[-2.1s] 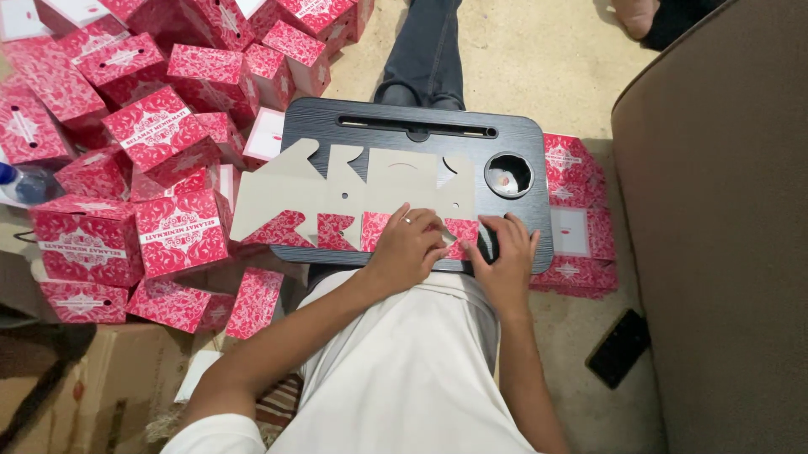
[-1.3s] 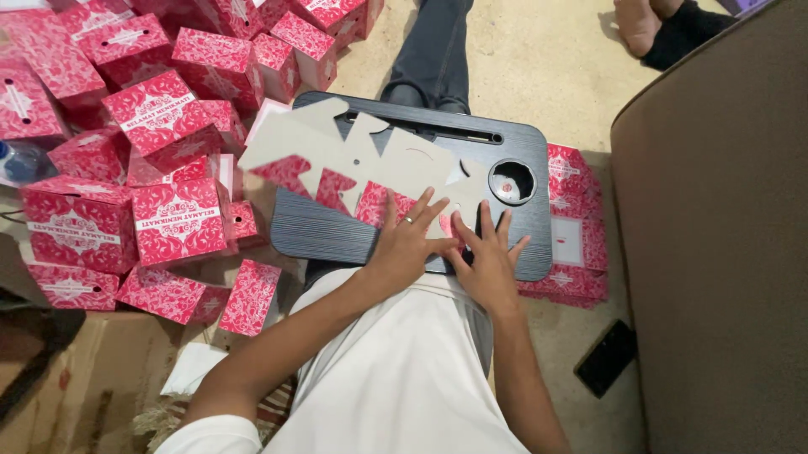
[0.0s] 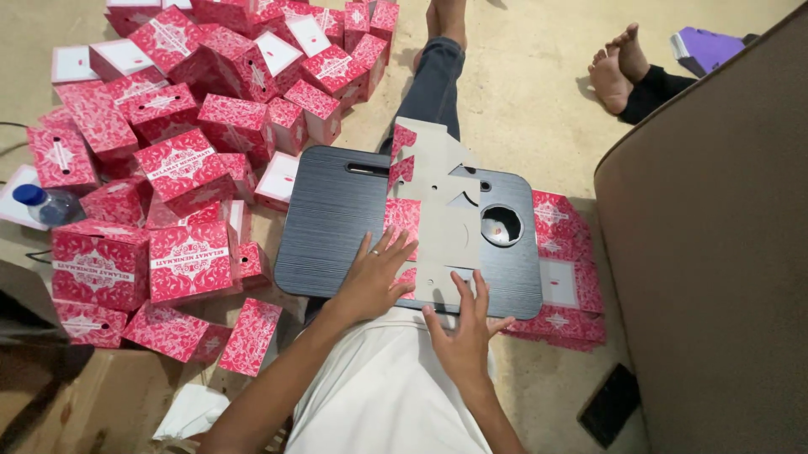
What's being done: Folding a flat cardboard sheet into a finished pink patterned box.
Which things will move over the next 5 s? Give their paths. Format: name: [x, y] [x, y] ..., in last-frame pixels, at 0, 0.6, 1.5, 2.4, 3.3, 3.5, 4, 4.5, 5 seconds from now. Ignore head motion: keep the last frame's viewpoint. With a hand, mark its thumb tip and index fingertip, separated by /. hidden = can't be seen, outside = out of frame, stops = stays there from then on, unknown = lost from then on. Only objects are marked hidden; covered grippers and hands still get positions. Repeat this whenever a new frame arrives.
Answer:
left hand: [413, 287]/[415, 244] [414, 288]/[417, 248] [422, 290]/[415, 248] [408, 299]/[414, 252] [405, 299]/[415, 272] [405, 299]/[413, 272] [406, 289]/[418, 265] [404, 290]/[417, 263] [408, 296]/[417, 259]
right hand: [427, 310]/[452, 276] [446, 308]/[466, 280] [437, 328]/[456, 259] [448, 302]/[484, 266] [418, 284]/[448, 234] [411, 261]/[449, 206] [400, 308]/[429, 246] [410, 276]/[438, 226] [413, 307]/[428, 259]

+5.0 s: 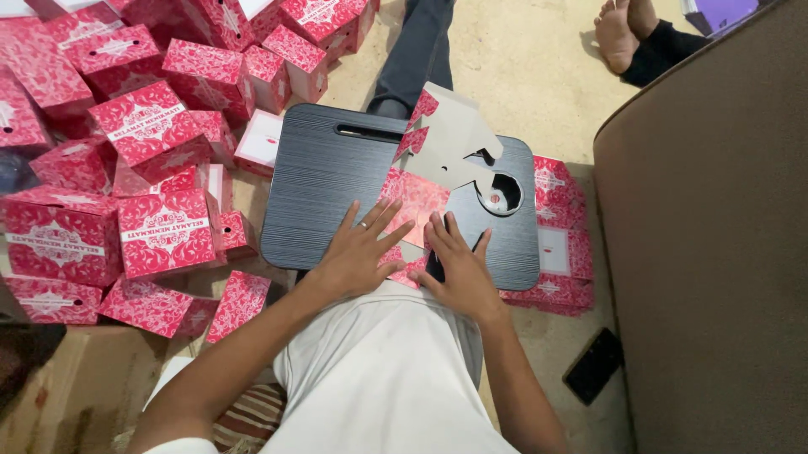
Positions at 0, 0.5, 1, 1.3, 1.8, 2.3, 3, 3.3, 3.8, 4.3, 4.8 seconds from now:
pink patterned cardboard box: [436, 180] [416, 207] [405, 217] [403, 215] [400, 229] stops
left hand: [405, 266]/[414, 226] [388, 216]/[385, 205] [389, 218]/[393, 185] [400, 229]/[385, 188] [399, 245]/[380, 204] [415, 252]/[393, 208] [411, 252]/[394, 210] [409, 252]/[393, 210] [407, 251]/[418, 230] [431, 267]/[407, 233] [434, 263]/[410, 230]
right hand: [410, 277]/[426, 227] [347, 285]/[362, 254] [389, 332]/[382, 305] [404, 322]/[407, 300] [415, 322]/[424, 322] [402, 304]/[411, 278] [419, 297]/[429, 287] [440, 301]/[447, 283] [468, 328]/[469, 332] [448, 308]/[451, 300] [458, 293]/[460, 302]

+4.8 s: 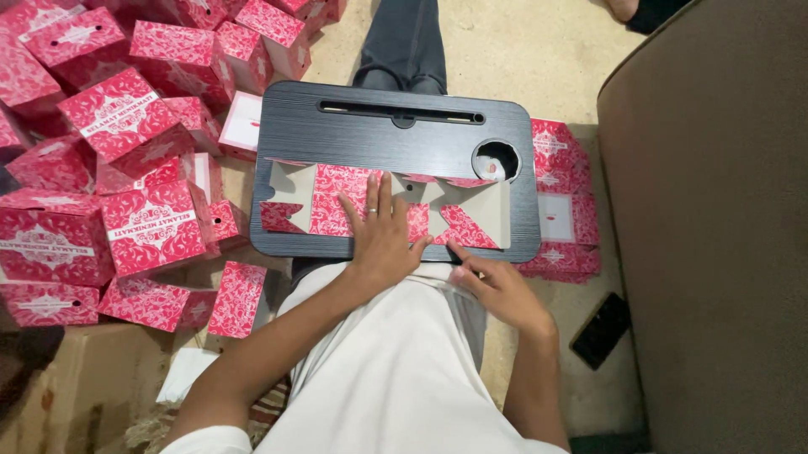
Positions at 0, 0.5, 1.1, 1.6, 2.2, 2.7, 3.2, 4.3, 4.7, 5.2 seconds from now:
pink patterned cardboard box: [394, 207] [389, 207] [358, 160] [357, 157] [364, 158] [366, 159] [367, 161] [362, 154] [364, 154] [376, 150]
left hand: [430, 240]/[402, 208] [428, 242]/[400, 212] [407, 227]/[374, 179] [410, 227]/[376, 184] [402, 221]/[411, 196] [428, 251]/[409, 198] [426, 247]/[407, 196] [425, 256]/[409, 201] [424, 256]/[425, 238] [423, 242]/[415, 239]
right hand: [454, 271]/[457, 279] [502, 262]/[483, 257] [416, 267]/[413, 246] [449, 226]/[448, 220] [429, 262]/[429, 217] [431, 240]/[433, 214] [428, 240]/[431, 209] [469, 204]/[469, 195] [439, 225]/[448, 211] [496, 218]/[518, 206]

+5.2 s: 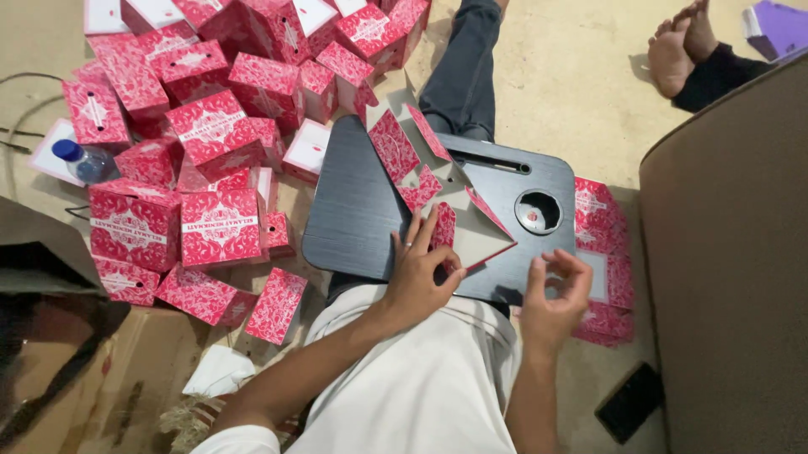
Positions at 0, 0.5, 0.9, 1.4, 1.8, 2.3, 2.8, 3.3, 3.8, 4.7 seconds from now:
pink patterned cardboard box: [432, 183] [455, 193] [467, 203] [475, 184] [468, 194] [473, 198] [481, 210] [493, 212] [503, 208] [447, 205]
left hand: [463, 274]/[456, 269] [478, 294]/[487, 278] [473, 294]/[487, 271] [436, 246]/[416, 197] [441, 207]/[434, 197] [437, 209]/[436, 210] [439, 227]/[433, 221] [441, 235]/[433, 231] [432, 235]/[425, 232] [451, 240]/[438, 247]
right hand: [538, 260]/[561, 251] [492, 267]/[496, 271] [544, 251]/[575, 218] [541, 241]/[572, 228] [500, 229]/[538, 202] [509, 232]/[525, 223] [501, 231]/[512, 227] [522, 228]/[531, 228] [518, 234]/[530, 233] [477, 236]/[488, 216]

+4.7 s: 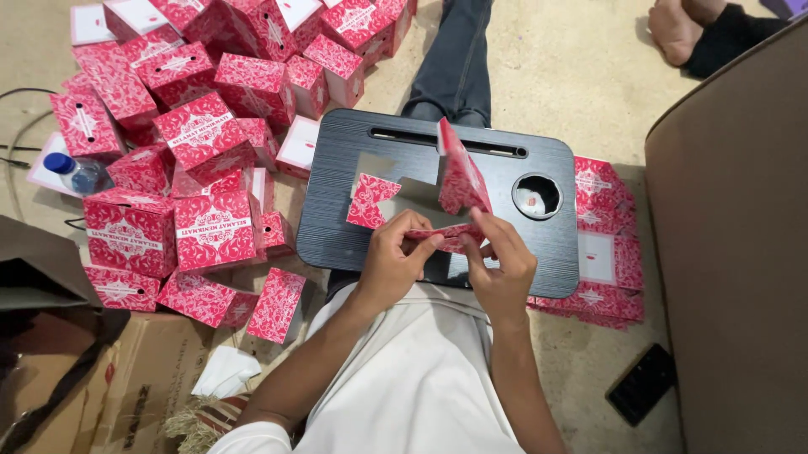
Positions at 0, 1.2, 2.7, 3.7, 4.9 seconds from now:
pink patterned cardboard box: [432, 199] [446, 223] [441, 184] [416, 192] [375, 236]
left hand: [439, 234]/[426, 242] [428, 233]/[413, 195] [427, 223]/[454, 169] [457, 313]/[468, 263] [410, 281]/[417, 247]
right hand: [464, 229]/[473, 208] [481, 233]/[480, 224] [428, 253]/[427, 236] [447, 252]/[442, 239] [420, 279]/[435, 282]

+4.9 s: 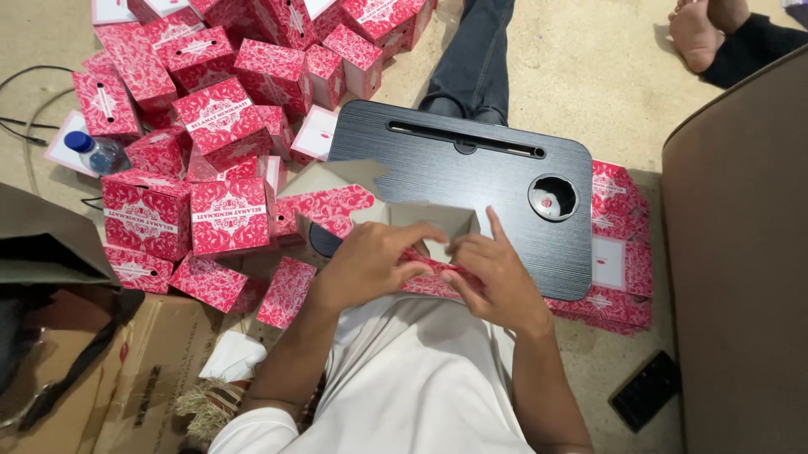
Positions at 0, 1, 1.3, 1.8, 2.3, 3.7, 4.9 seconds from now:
pink patterned cardboard box: [398, 227] [450, 214] [479, 181] [472, 184] [468, 188] [457, 205] [460, 216]
left hand: [431, 273]/[440, 240] [457, 261]/[473, 222] [474, 264]/[491, 227] [456, 245]/[460, 214] [427, 203]/[428, 201] [429, 173]/[447, 124] [432, 187]/[454, 151]
right hand: [440, 273]/[455, 276] [465, 256]/[471, 262] [474, 234]/[481, 243] [514, 229]/[522, 216] [540, 229]/[544, 217] [518, 176]/[515, 154] [517, 192]/[515, 167]

